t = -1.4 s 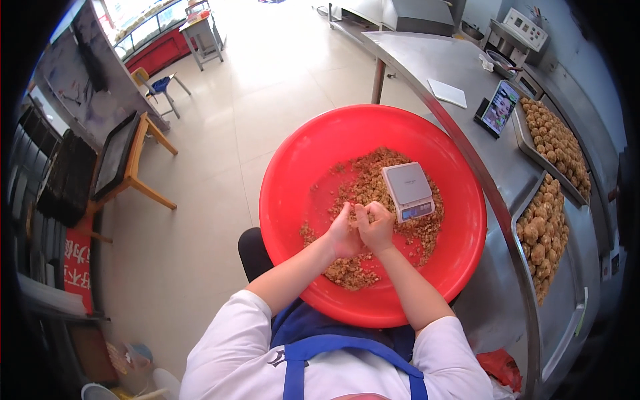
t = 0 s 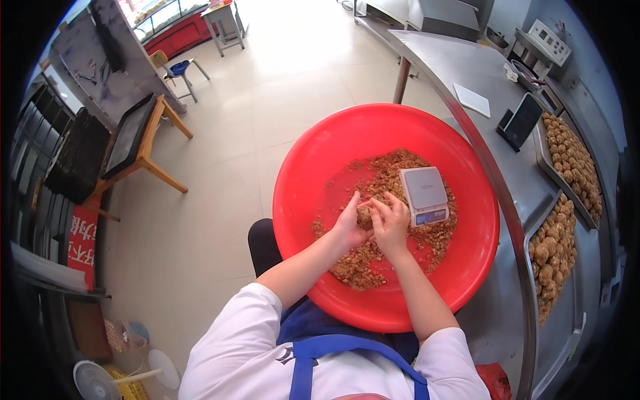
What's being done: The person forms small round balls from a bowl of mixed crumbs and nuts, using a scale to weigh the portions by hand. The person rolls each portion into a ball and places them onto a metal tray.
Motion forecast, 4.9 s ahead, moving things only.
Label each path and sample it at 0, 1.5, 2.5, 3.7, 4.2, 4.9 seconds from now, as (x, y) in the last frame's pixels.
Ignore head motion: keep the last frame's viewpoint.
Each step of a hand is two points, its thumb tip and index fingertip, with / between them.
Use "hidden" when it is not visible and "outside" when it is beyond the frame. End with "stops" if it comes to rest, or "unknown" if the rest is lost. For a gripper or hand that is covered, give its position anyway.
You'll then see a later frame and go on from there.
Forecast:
crumb and nut ball: (365, 215) (362, 220) (423, 189) hidden (378, 213) (420, 185)
left hand: (353, 191)/(372, 203) (351, 193)/(361, 208) (354, 284)/(350, 285) (358, 191)/(363, 206) (353, 195)/(384, 208) (347, 284)/(350, 278)
right hand: (374, 210)/(374, 204) (378, 210)/(380, 207) (358, 230)/(362, 226) (363, 220)/(363, 212) (377, 205)/(377, 201) (354, 237)/(356, 230)

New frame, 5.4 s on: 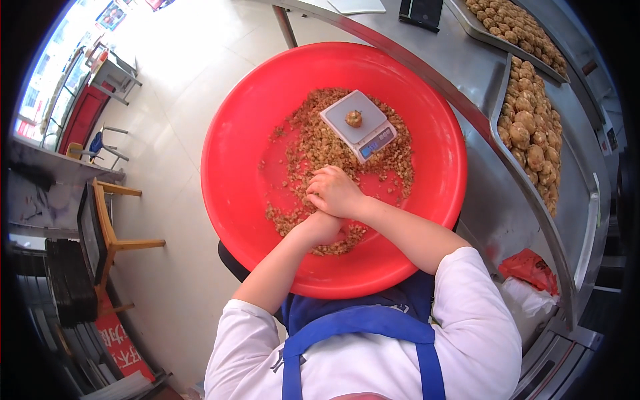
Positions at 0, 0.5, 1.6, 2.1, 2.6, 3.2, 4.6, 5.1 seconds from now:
crumb and nut ball: (353, 118) (364, 134) hidden hidden hidden hidden hidden hidden
left hand: (341, 237)/(343, 233) (353, 223)/(352, 218) (349, 177)/(352, 171) (353, 172)/(358, 166) (318, 158)/(324, 153) (297, 164)/(316, 170) (295, 162)/(340, 167) (309, 160)/(323, 166)
right hand: (310, 198)/(311, 193) (357, 135)/(357, 132) (387, 169)/(378, 164) (297, 238)/(294, 221) (318, 224)/(320, 235) (312, 168)/(305, 161) (305, 169)/(321, 176) (319, 165)/(317, 159)

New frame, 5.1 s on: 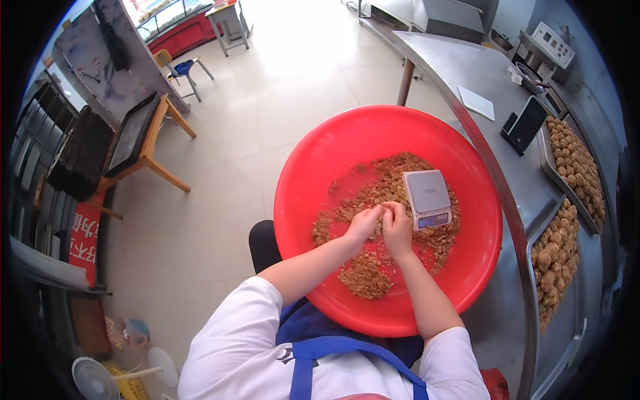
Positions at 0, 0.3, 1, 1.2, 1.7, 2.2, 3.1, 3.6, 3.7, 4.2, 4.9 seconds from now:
crumb and nut ball: (379, 222) (379, 223) (361, 229) (365, 220) (375, 216) (362, 219) (427, 192) (422, 193) (422, 193) (422, 193) (407, 212)
left hand: (378, 203)/(383, 214) (364, 198)/(393, 214) (360, 194)/(364, 210) (361, 190)/(369, 204) (369, 190)/(399, 207) (359, 191)/(366, 207) (408, 242)/(405, 237) (361, 283)/(360, 280) (360, 284)/(359, 282) (366, 274)/(362, 269) (404, 246)/(393, 249)
right hand: (384, 211)/(384, 206) (375, 215)/(377, 217) (364, 224)/(364, 219) (380, 208)/(378, 206) (376, 205)/(378, 208) (382, 212)/(381, 211) (420, 182)/(422, 189) (356, 240)/(360, 233) (359, 239)/(362, 234) (373, 218)/(377, 211) (401, 209)/(403, 201)

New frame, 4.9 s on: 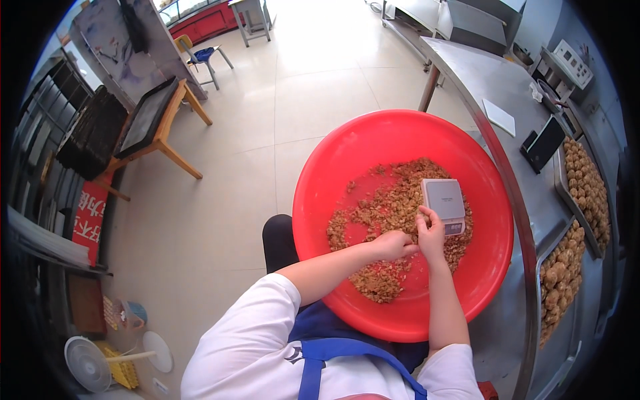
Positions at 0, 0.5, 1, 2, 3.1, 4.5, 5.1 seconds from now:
crumb and nut ball: (424, 219) (427, 214) (394, 220) (445, 199) (446, 202) hidden hidden
left hand: (418, 253)/(406, 254) (407, 220)/(405, 234) (389, 200)/(411, 217) (422, 248)/(417, 245) (381, 283)/(377, 279) (400, 204)/(418, 220) (397, 196)/(425, 226)
right hand: (418, 215)/(420, 207) (425, 212)/(432, 200) (392, 227)/(392, 216) (440, 193)/(441, 195) (401, 217)/(408, 205) (400, 219)/(397, 220) (413, 219)/(409, 212)

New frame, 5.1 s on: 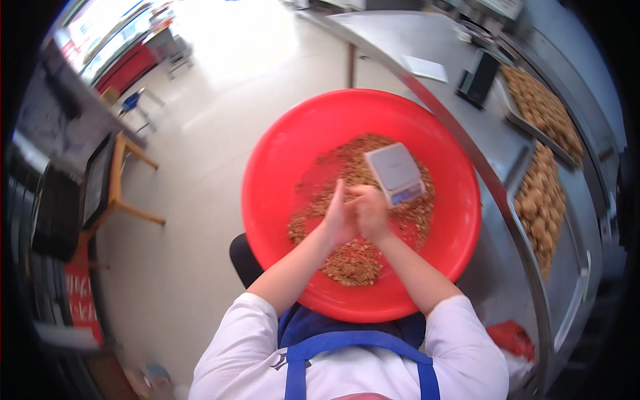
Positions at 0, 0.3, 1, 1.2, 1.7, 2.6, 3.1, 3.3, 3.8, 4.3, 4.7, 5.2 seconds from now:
crumb and nut ball: hidden hidden hidden hidden hidden (316, 214) (337, 223) (335, 215) (335, 215) (336, 215) (316, 223) (332, 217)
left hand: (336, 181)/(376, 198) (331, 185)/(381, 207) (366, 206)/(374, 213) (357, 191)/(367, 191) (369, 197)/(377, 196) (307, 199)/(340, 203) (319, 200)/(342, 211) (316, 198)/(356, 209) (317, 199)/(335, 199) (318, 197)/(356, 209) (298, 197)/(318, 204) (312, 197)/(338, 203)
right hand: (358, 197)/(353, 192) (367, 194)/(376, 194) (547, 150)/(550, 151) (418, 204)/(408, 195) (302, 263)/(299, 251) (323, 215)/(320, 210) (343, 203)/(341, 205) (330, 208)/(337, 213) (317, 223)/(314, 207) (327, 211)/(333, 213) (327, 215)/(326, 208) (334, 204)/(334, 203)

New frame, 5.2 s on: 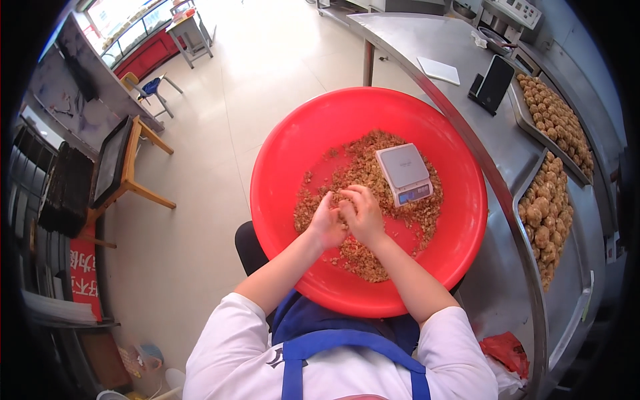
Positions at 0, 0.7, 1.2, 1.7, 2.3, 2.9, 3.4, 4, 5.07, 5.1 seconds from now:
crumb and nut ball: (344, 209) (361, 203) (331, 217) (331, 217) (332, 218) (364, 204) (388, 184) (408, 165) (533, 147) (551, 155)
left hand: (327, 187)/(352, 196) (330, 184)/(370, 202) (320, 183)/(324, 201) (327, 186)/(369, 206) (318, 183)/(324, 198) (326, 186)/(368, 200) (370, 207)/(382, 218) (361, 281)/(363, 278) (355, 263)/(354, 252) (358, 263)/(356, 252)
right hand: (347, 196)/(348, 195) (346, 198)/(350, 198) (331, 210)/(331, 205) (346, 194)/(350, 201) (333, 214)/(334, 210) (349, 196)/(352, 201) (406, 156)/(417, 152) (344, 222)/(349, 217) (524, 154)/(525, 143) (549, 154)/(551, 145)

